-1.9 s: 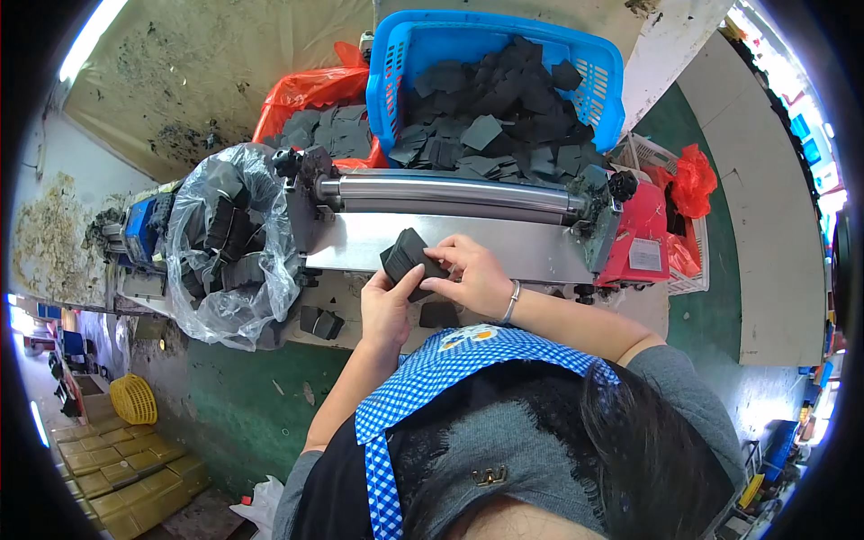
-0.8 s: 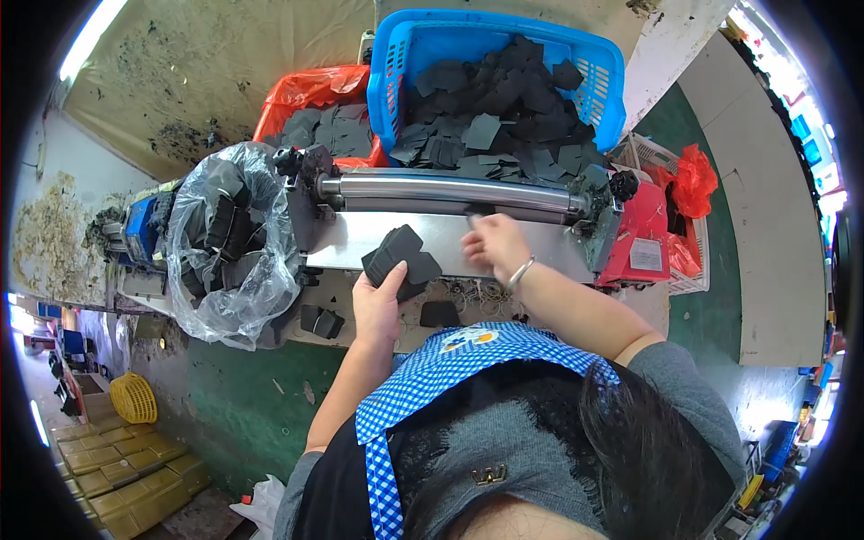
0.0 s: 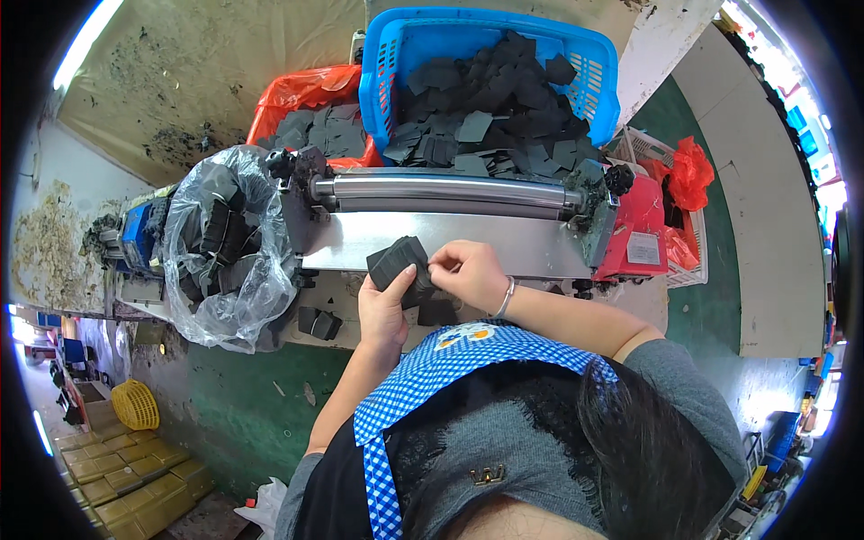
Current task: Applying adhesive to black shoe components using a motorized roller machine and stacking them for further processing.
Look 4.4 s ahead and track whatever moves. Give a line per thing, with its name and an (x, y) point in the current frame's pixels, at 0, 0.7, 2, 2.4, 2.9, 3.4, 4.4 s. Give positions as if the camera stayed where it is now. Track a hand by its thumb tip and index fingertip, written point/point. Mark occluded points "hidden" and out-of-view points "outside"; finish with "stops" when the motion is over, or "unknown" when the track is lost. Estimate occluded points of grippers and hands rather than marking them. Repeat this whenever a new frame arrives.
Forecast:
left hand: (415, 269)/(406, 258) (397, 264)/(391, 251) (413, 265)/(407, 253) (417, 261)/(408, 252) (405, 265)/(399, 256) (401, 263)/(392, 253) (422, 268)/(418, 260)
right hand: (434, 266)/(438, 266) (466, 225)/(463, 238) (433, 269)/(433, 259) (426, 275)/(427, 260) (477, 212)/(466, 224) (475, 215)/(468, 222) (433, 276)/(436, 265)

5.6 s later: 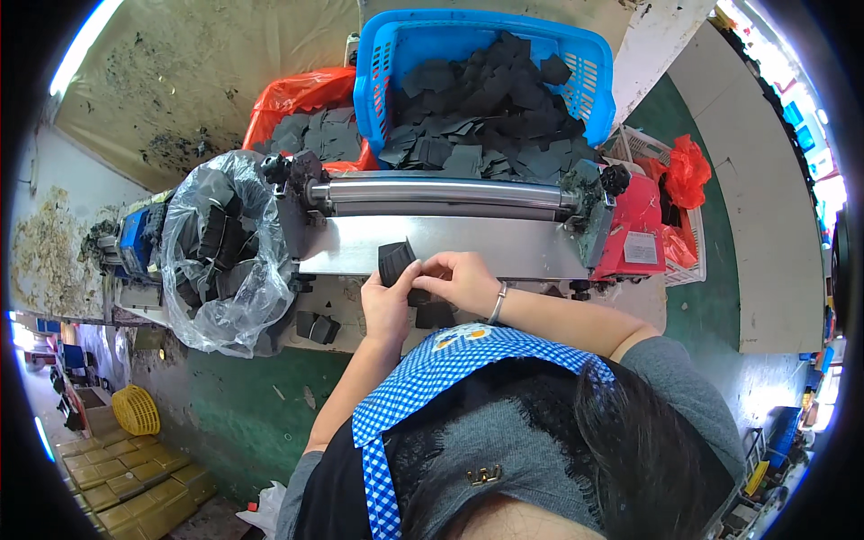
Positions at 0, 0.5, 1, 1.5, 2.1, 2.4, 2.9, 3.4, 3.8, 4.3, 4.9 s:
stack of black shoe pieces: (397, 263) (399, 265) (402, 262) (406, 262) (413, 262) (404, 261) (414, 257) (411, 255) (417, 261) hidden hidden
small stack of black shoe pieces: (435, 316) (435, 316) (435, 316) (435, 316) (435, 316) (435, 316) (435, 316) (435, 316) (435, 316) (435, 316) (432, 280)
left hand: (416, 265)/(413, 262) (412, 265)/(411, 262) (411, 265)/(412, 263) (417, 268)/(417, 268) (418, 270)/(422, 273) (417, 268)/(420, 274) (418, 266)/(418, 269) (411, 262)/(413, 265) (421, 276)/(423, 280) (438, 324)/(420, 294) (423, 290)/(408, 285)
right hand: (422, 281)/(424, 272) (424, 279)/(427, 278) (424, 279)/(430, 268) (425, 276)/(427, 275) (439, 259)/(438, 262) (426, 280)/(431, 275) (436, 260)/(437, 268) (444, 252)/(447, 267) (432, 271)/(434, 287) (473, 249)/(470, 260) (462, 285)/(456, 268)

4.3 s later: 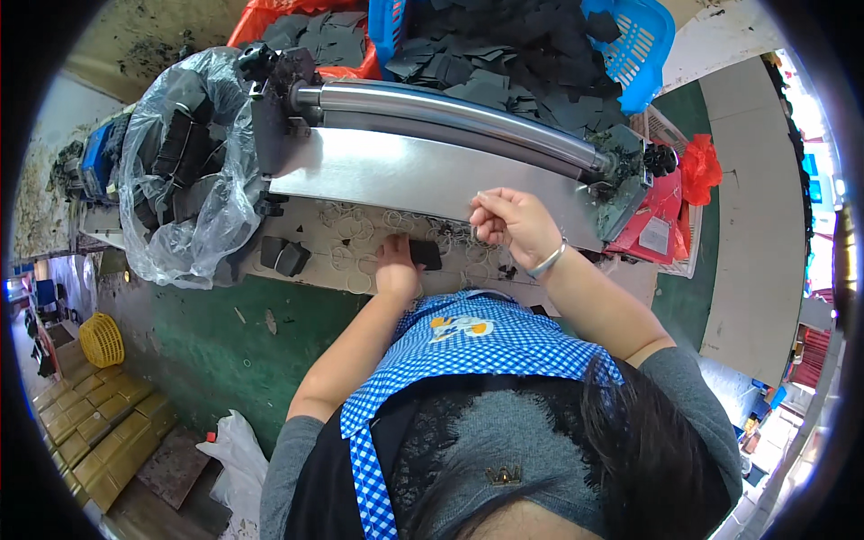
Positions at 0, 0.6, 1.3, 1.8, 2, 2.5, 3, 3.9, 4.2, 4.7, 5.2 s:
small stack of black shoe pieces: (424, 254) (427, 219) (398, 194) (370, 179) (394, 183) (405, 178) (412, 179) (408, 176) (406, 185) (438, 198) hidden
left hand: (421, 266)/(406, 230) (419, 234)/(402, 224) (409, 204)/(415, 195) (362, 187)/(367, 190) (393, 197)/(393, 202) (403, 186)/(398, 196) (413, 186)/(411, 196) (390, 176)/(394, 189) (394, 191)/(397, 202) (364, 250)/(364, 254) (336, 283)/(335, 286)
right hand: (484, 193)/(478, 205) (467, 235)/(464, 213) (437, 221)/(432, 196) (490, 160)/(474, 168) (437, 183)/(431, 187) (463, 174)/(452, 186) (423, 204)/(421, 208) (438, 196)/(438, 212) (434, 200)/(431, 219) (443, 211)/(438, 229) (523, 97)/(491, 70)

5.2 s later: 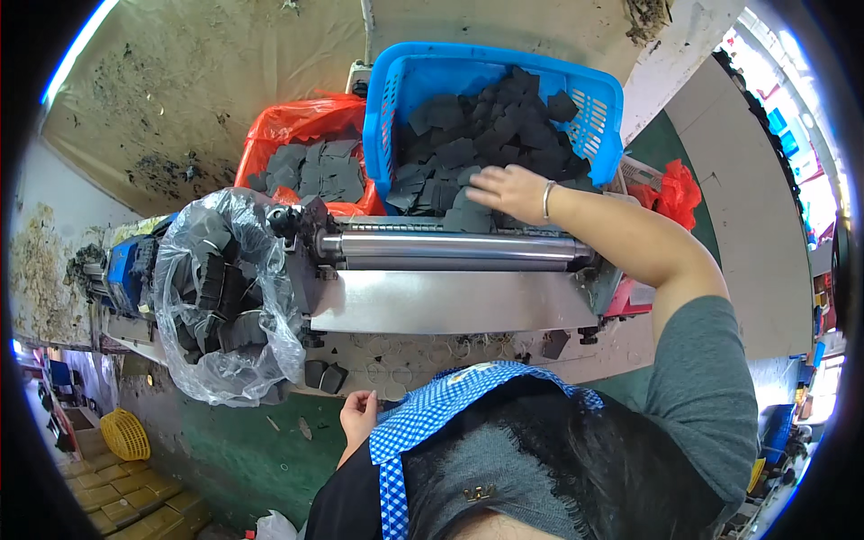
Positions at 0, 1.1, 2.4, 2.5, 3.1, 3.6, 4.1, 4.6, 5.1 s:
thick bundle of black shoe pieces: (325, 377) (339, 367) (408, 391) (411, 388) (440, 371) (424, 379) (442, 374) (464, 378) (492, 349)
half bundle of black shoe pieces: hidden hidden hidden hidden hidden hidden (383, 399) (381, 411) (425, 380)
left hand: (374, 392)/(373, 395) (323, 375)/(324, 383) (419, 397)/(387, 355) (420, 398)/(389, 356) (404, 395)/(391, 359) (381, 399)/(382, 358) (419, 400)/(402, 371) (376, 383)/(395, 393) (405, 375)/(412, 361)
right hand: (505, 207)/(475, 191) (516, 146)/(530, 139) (433, 396)/(411, 341) (436, 392)/(416, 341) (467, 345)/(451, 331) (465, 362)/(441, 343) (485, 347)/(440, 347) (474, 348)/(436, 348) (504, 339)/(485, 327)

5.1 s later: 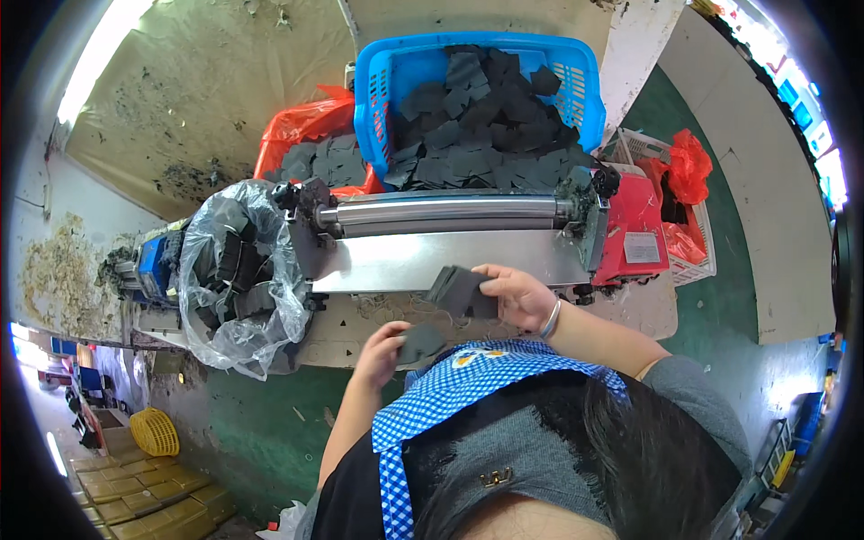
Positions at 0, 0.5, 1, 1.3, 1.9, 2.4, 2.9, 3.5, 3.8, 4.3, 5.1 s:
thick bundle of black shoe pieces: (462, 292) (476, 241) (404, 269) (401, 274) (399, 279) (391, 276) (397, 277) (397, 279) (396, 281) (398, 279) (387, 278)
half bundle of black shoe pieces: (420, 343) (439, 334) stops
left hand: (401, 339)/(409, 326) (435, 313)/(433, 296) (419, 271)/(422, 257) (416, 277)/(418, 267) (414, 282)/(410, 270) (404, 277)/(400, 265) (411, 277)/(408, 269) (410, 279)/(409, 269) (405, 280)/(405, 269) (409, 279)/(408, 269) (401, 275)/(403, 271)
right hand: (482, 290)/(466, 281) (470, 272)/(487, 239) (435, 287)/(439, 264) (436, 282)/(437, 276) (430, 280)/(432, 280) (435, 271)/(435, 273) (429, 280)/(434, 279) (436, 280)/(439, 285) (440, 262)/(444, 271) (426, 284)/(431, 281) (445, 259)/(449, 262)

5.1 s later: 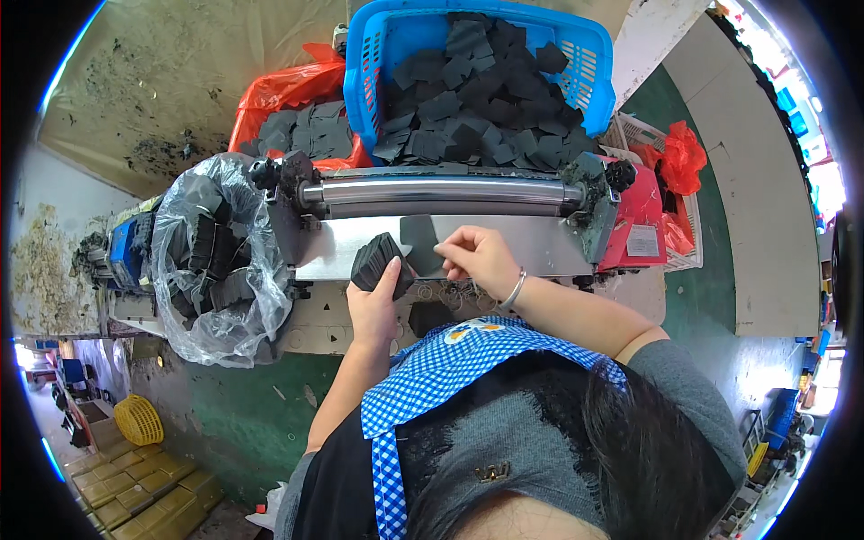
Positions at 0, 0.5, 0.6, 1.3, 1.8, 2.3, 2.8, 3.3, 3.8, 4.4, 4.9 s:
left hand: (397, 261)/(398, 256) (414, 270)/(410, 253) (410, 269)/(403, 251) (398, 266)/(400, 255) (395, 265)/(395, 251) (394, 264)/(396, 253) (384, 264)/(387, 258) (383, 266)/(386, 259) (406, 264)/(403, 254) (404, 261)/(404, 248) (401, 257)/(400, 248)
right hand: (445, 244)/(448, 248) (429, 275)/(430, 278) (428, 275)/(428, 277) (443, 245)/(443, 254) (456, 237)/(453, 248) (446, 247)/(448, 255) (460, 240)/(457, 254) (467, 236)/(460, 251) (430, 263)/(429, 270) (445, 253)/(447, 263) (442, 250)/(439, 262)

